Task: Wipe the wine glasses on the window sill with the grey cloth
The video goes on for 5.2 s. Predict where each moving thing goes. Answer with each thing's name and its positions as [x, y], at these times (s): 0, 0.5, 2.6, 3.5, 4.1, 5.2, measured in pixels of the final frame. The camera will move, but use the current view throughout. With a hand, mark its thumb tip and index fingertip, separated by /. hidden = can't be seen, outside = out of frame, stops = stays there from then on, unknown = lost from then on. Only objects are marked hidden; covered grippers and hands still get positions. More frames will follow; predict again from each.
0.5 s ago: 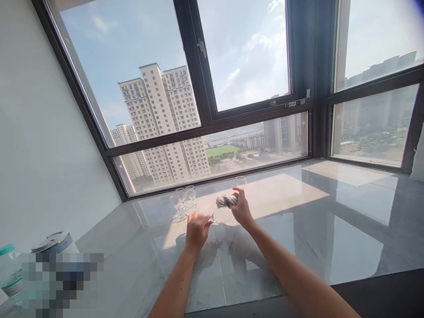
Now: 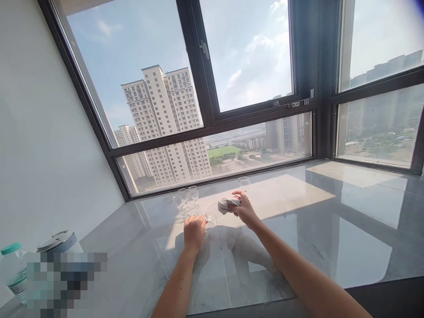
grey cloth: [229, 205] [229, 211] [217, 217] [264, 179] [261, 179] [227, 217]
clear wine glass: [212, 217] [219, 218] hidden hidden [245, 194] [249, 198]
right hand: [229, 205]/[233, 196] [235, 215]/[232, 203] [219, 217]/[225, 211] [266, 180]/[270, 180] [265, 182]/[265, 180] [235, 224]/[228, 202]

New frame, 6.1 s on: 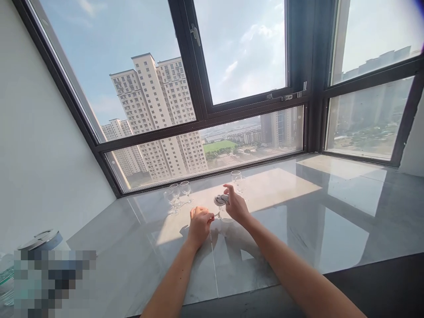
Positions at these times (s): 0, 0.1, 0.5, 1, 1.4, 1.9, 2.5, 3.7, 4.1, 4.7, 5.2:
grey cloth: [221, 201] [224, 196] [222, 200] [221, 199] [226, 195] [223, 201] [223, 201] [224, 200] [221, 199] [217, 196] [254, 174]
clear wine glass: [219, 213] [220, 209] [210, 202] [212, 212] [214, 206] [212, 207] [212, 206] [212, 210] [196, 202] [194, 205] [239, 203]
left hand: [212, 219]/[216, 221] [210, 217]/[213, 219] [205, 211]/[209, 216] [204, 214]/[207, 219] [204, 211]/[207, 215] [204, 212]/[207, 215] [204, 211]/[207, 214] [207, 214]/[207, 224] [197, 204]/[200, 207] [198, 204]/[199, 206] [244, 214]/[244, 211]
right hand: [230, 205]/[224, 187] [230, 201]/[230, 186] [226, 205]/[227, 192] [229, 204]/[226, 190] [235, 202]/[232, 187] [228, 205]/[223, 194] [223, 199]/[227, 189] [225, 200]/[229, 192] unknown

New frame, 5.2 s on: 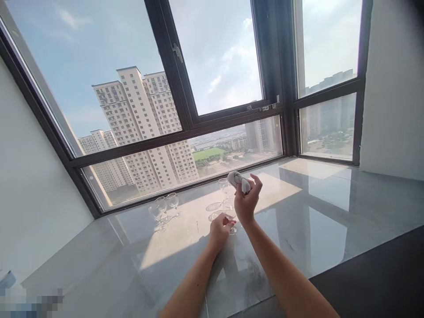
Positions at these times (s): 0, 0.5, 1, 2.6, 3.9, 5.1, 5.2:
grey cloth: [238, 182] [229, 187] [203, 226] [177, 207] [192, 222] [181, 221] [188, 209]
clear wine glass: [155, 215] [155, 215] [155, 215] [159, 216] [188, 221] hidden hidden
left hand: [233, 223]/[233, 219] [236, 213]/[234, 208] [154, 225]/[151, 225] [163, 223]/[164, 220] [184, 231]/[188, 232] unknown
right hand: [240, 184]/[249, 175] [230, 191]/[239, 176] [209, 230]/[200, 211] [190, 220]/[181, 200] [197, 227]/[191, 216] [194, 228]/[183, 221] [199, 218]/[188, 211]

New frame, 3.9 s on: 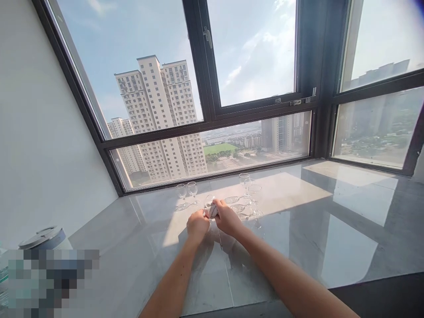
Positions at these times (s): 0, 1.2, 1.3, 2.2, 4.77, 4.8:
grey cloth: [213, 210] [214, 206] [217, 196] [224, 202] [230, 192] [231, 192]
clear wine glass: [208, 209] hidden hidden [208, 210] [231, 184] [231, 184]
right hand: [217, 215]/[212, 204] [224, 214]/[218, 206] [227, 207]/[218, 198] [231, 204]/[227, 201] [235, 197]/[232, 193] [235, 197]/[232, 193]

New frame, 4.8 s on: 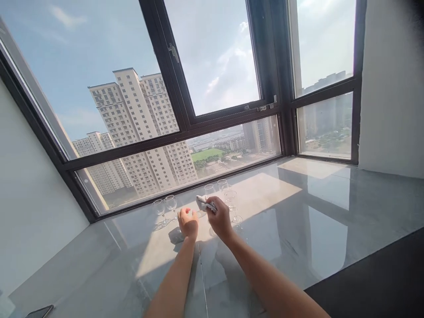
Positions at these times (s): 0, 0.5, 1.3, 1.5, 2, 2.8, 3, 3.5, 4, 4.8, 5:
grey cloth: [205, 204] [202, 210] [197, 219] [198, 219] [204, 221] [205, 218] [210, 216] [208, 221] [207, 231] [209, 231] [205, 229]
clear wine glass: [171, 206] [176, 213] [189, 229] [191, 230] [184, 229] [198, 232] [196, 233] [193, 233] [196, 234] [201, 239] [198, 237]
right hand: [209, 208]/[206, 205] [206, 212]/[203, 210] [205, 222]/[198, 213] [207, 222]/[198, 213] [209, 226]/[205, 216] [210, 223]/[211, 208] [213, 219]/[217, 207] [213, 226]/[213, 214] [210, 233]/[209, 218] [216, 233]/[208, 216] [214, 229]/[208, 207]

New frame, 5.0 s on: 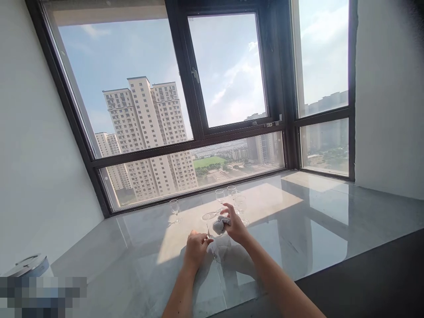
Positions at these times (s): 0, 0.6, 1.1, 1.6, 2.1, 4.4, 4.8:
grey cloth: [220, 225] [220, 228] [224, 213] [213, 235] [258, 205] hidden [248, 226]
clear wine glass: [214, 231] [213, 232] [212, 226] [188, 228] [211, 228] hidden hidden
left hand: [213, 238]/[210, 244] [211, 237]/[209, 245] [212, 233]/[211, 242] [203, 228]/[203, 229] [214, 235]/[213, 234] [181, 210]/[180, 210] [184, 215]/[185, 215]
right hand: [227, 226]/[222, 207] [221, 219]/[222, 211] [229, 209]/[233, 206] [211, 227]/[214, 221] [263, 205]/[264, 196] unknown

